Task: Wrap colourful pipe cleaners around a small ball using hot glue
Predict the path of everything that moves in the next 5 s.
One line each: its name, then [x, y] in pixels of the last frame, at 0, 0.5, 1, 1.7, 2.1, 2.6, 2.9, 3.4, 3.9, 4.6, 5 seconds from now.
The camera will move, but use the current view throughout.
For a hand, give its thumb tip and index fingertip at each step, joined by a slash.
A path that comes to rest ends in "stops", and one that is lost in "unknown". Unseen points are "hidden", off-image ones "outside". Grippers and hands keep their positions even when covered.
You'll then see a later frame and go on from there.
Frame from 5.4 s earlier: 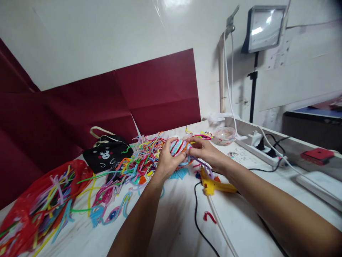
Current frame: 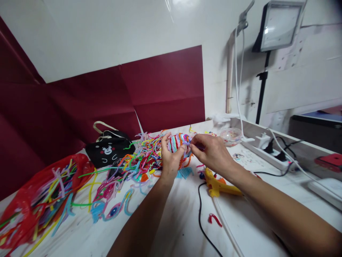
ball wrapped in colourful pipe cleaners: [179, 145] [179, 146] [178, 146] [174, 145] [178, 147] [181, 148] [179, 148] [184, 152] [187, 152] [190, 153] [191, 152]
yellow hot glue gun: [215, 184] [215, 184] [215, 184] [215, 184] [212, 183] [212, 184] [217, 184] [224, 186] [228, 188] [237, 154] [232, 163]
right hand: [191, 146]/[190, 149] [191, 146]/[190, 151] [189, 147]/[189, 150] [221, 164]/[215, 163] [225, 190]/[213, 183] [223, 191]/[215, 184] [231, 193]/[219, 184] [230, 197]/[224, 186] [225, 197]/[224, 186] [231, 179]/[233, 156] [234, 181]/[226, 169]

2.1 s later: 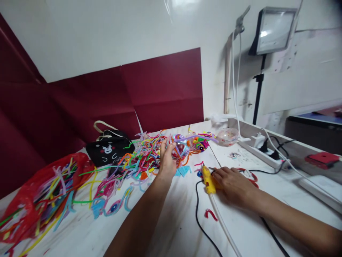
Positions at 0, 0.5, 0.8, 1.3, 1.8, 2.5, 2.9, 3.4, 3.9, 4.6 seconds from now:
ball wrapped in colourful pipe cleaners: [177, 146] [179, 147] [178, 147] [183, 151] [185, 151] [188, 152] stops
yellow hot glue gun: [209, 181] [210, 182] [214, 182] [220, 182] [222, 183] [231, 152] [227, 160] [224, 169] stops
left hand: [176, 142]/[169, 140] [181, 142]/[172, 140] [180, 143]/[171, 140] [185, 146]/[176, 143] [189, 149]/[181, 144] [191, 151]/[183, 144] [193, 154]/[185, 144] [196, 155]/[186, 144] [197, 155]/[186, 143] [199, 158]/[187, 144]
right hand: [222, 188]/[211, 181] [220, 189]/[212, 182] [227, 190]/[216, 182] [225, 193]/[220, 183] [220, 192]/[219, 182] [226, 175]/[228, 154] [229, 178]/[222, 166] [226, 184]/[217, 178] [228, 185]/[218, 178] [228, 186]/[221, 179]

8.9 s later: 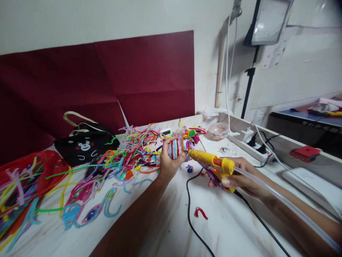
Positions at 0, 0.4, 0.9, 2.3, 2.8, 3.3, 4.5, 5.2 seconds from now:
ball wrapped in colourful pipe cleaners: [178, 148] [179, 148] [179, 148] [178, 151] [167, 148] [167, 148] [175, 147] [178, 151]
yellow hot glue gun: [214, 162] [214, 162] [215, 162] [215, 157] [220, 149] [210, 167] [228, 181] [228, 181]
left hand: [184, 152]/[175, 140] [184, 153]/[174, 140] [184, 153]/[176, 141] [181, 150]/[174, 143] [167, 143]/[161, 140] [168, 142]/[162, 139] [179, 147]/[169, 139] [182, 148]/[171, 143]
right hand: [222, 185]/[212, 178] [221, 183]/[210, 177] [222, 183]/[210, 177] [212, 176]/[208, 158] [213, 163]/[216, 148] [218, 175]/[214, 170] [185, 150]/[183, 155] [187, 153]/[181, 155]

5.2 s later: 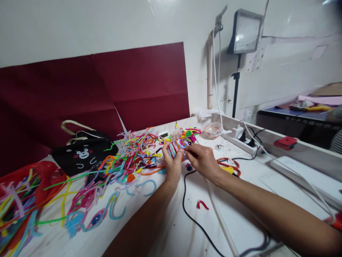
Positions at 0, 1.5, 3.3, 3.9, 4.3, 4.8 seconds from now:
ball wrapped in colourful pipe cleaners: [177, 150] [182, 156] [175, 151] [173, 153] [175, 154] [177, 153]
left hand: [180, 148]/[170, 143] [185, 149]/[178, 148] [171, 145]/[169, 146] [167, 149]/[168, 144] [170, 150]/[171, 146] [172, 149]/[170, 144]
right hand: [186, 151]/[180, 153] [189, 155]/[185, 157] [209, 144]/[205, 152] [203, 168]/[197, 167] unknown

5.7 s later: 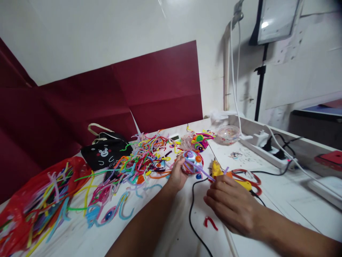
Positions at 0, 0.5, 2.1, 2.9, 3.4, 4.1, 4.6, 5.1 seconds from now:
ball wrapped in colourful pipe cleaners: [191, 162] [190, 161] [188, 161] [185, 162] [185, 162] [184, 156] [180, 148] [183, 137]
left hand: [186, 157]/[186, 151] [185, 156]/[184, 151] [183, 157]/[183, 151] [179, 157]/[177, 151] [180, 157]/[179, 153] [180, 153]/[177, 148] [176, 145]/[172, 140] [178, 131]/[171, 128]

